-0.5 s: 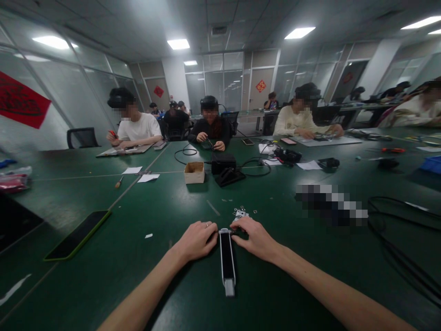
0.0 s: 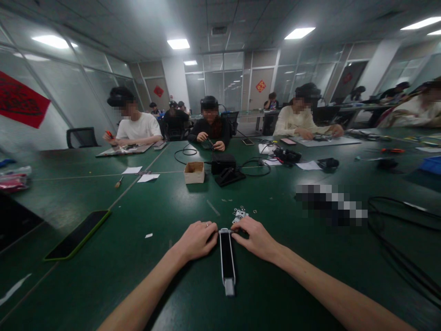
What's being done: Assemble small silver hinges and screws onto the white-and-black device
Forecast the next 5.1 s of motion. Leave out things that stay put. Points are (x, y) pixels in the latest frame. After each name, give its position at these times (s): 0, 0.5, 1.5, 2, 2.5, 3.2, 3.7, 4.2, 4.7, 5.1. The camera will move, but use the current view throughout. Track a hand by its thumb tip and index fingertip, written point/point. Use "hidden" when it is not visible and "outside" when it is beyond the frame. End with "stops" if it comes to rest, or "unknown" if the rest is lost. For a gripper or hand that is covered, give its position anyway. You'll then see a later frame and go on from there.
right hand: (233, 235)/(231, 233) (248, 209)/(246, 209) (241, 223)/(235, 223) (239, 230)/(233, 230) (236, 233)/(232, 232) (234, 231)/(233, 233) (234, 233)/(232, 233) (233, 234)/(233, 233) (233, 232)/(231, 233) (231, 230)/(232, 231)

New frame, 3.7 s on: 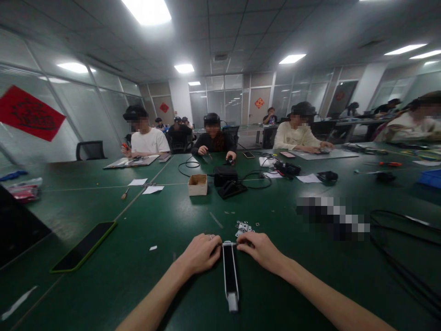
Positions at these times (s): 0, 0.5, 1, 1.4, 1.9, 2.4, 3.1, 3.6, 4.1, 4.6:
white-and-black device: (230, 273) (230, 273) (230, 273) (229, 271) (223, 270) (216, 279) (201, 290) (206, 278) (219, 279) (228, 274)
left hand: (219, 248)/(221, 249) (220, 248)/(220, 250) (220, 247)/(220, 250) (221, 243)/(222, 247) (223, 231)/(225, 241) (230, 240)/(228, 249) (231, 259)/(227, 268) (226, 241)/(225, 250) (227, 237)/(227, 245) (227, 239)/(228, 244)
right hand: (238, 246)/(236, 246) (237, 247)/(237, 246) (238, 245)/(235, 246) (235, 242)/(236, 243) (234, 240)/(234, 239) (233, 250)/(233, 250) (239, 265)/(229, 280) (227, 252)/(227, 251) (231, 248)/(233, 244) (232, 242)/(227, 239)

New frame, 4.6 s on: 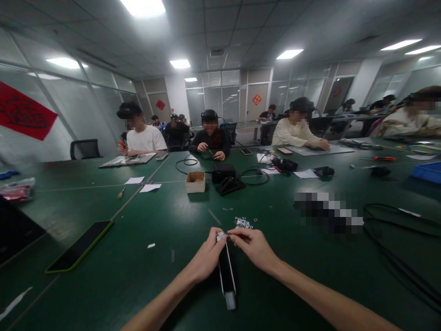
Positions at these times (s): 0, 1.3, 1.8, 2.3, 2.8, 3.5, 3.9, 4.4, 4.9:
left hand: (225, 236)/(226, 241) (227, 249)/(228, 244) (226, 248)/(228, 243) (226, 248)/(229, 244) (227, 247)/(228, 244) (218, 244)/(219, 247) stops
right hand: (229, 238)/(225, 236) (234, 247)/(233, 245) (233, 246)/(232, 242) stops

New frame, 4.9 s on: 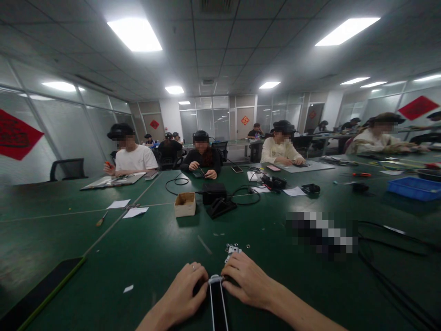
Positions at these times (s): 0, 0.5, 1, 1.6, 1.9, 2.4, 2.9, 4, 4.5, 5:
white-and-black device: (218, 309) (219, 309) (218, 309) (219, 322) (226, 316) stops
left hand: (207, 283)/(208, 288) (207, 284)/(208, 287) (206, 284)/(209, 288) (207, 285)/(208, 288) (209, 282)/(210, 287) (211, 280)/(213, 281) (209, 277)/(211, 271) (205, 280)/(208, 277) (209, 282)/(211, 281) (212, 282)/(213, 275)
right hand: (223, 285)/(222, 279) (224, 283)/(222, 280) (226, 283)/(223, 281) (239, 249)/(235, 249) (239, 244)/(236, 246) (243, 244)/(239, 244) (237, 251)/(231, 241) (235, 271)/(232, 270) (234, 277)/(233, 278) (237, 265)/(235, 263)

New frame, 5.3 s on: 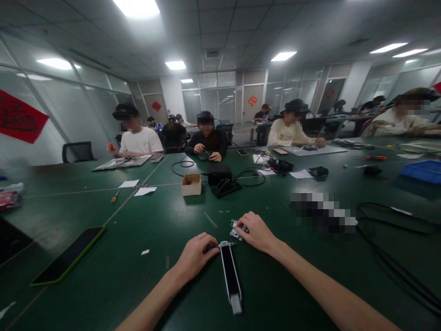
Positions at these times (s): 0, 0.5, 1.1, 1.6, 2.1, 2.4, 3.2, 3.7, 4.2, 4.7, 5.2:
silver hinge plate: (236, 224) (253, 218) hidden hidden hidden (253, 220) stops
silver hinge plate: (235, 234) (255, 225) hidden hidden hidden (261, 227) stops
left hand: (218, 250)/(218, 248) (218, 249)/(218, 248) (218, 249)/(218, 248) (217, 251)/(219, 247) (214, 244)/(217, 238) (218, 247)/(222, 247) (212, 242)/(213, 239) (217, 249)/(218, 249) (217, 248)/(216, 245) (216, 247)/(218, 247) (217, 246)/(220, 247)
right hand: (236, 228)/(239, 229) (254, 219)/(253, 219) (243, 232)/(240, 231) (244, 238)/(245, 240) (241, 236)/(236, 235) (227, 248)/(225, 252) (238, 245)/(235, 243) stops

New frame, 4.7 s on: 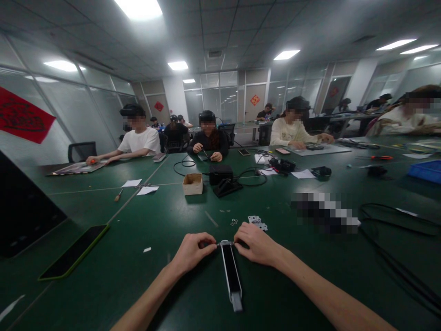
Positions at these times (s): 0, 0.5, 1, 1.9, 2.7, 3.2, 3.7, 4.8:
right hand: (236, 244)/(236, 246) (236, 243)/(236, 245) (247, 228)/(244, 227) (245, 232)/(246, 231) (227, 252)/(226, 253) (228, 243)/(228, 242) (237, 244)/(236, 245) (240, 225)/(242, 227)

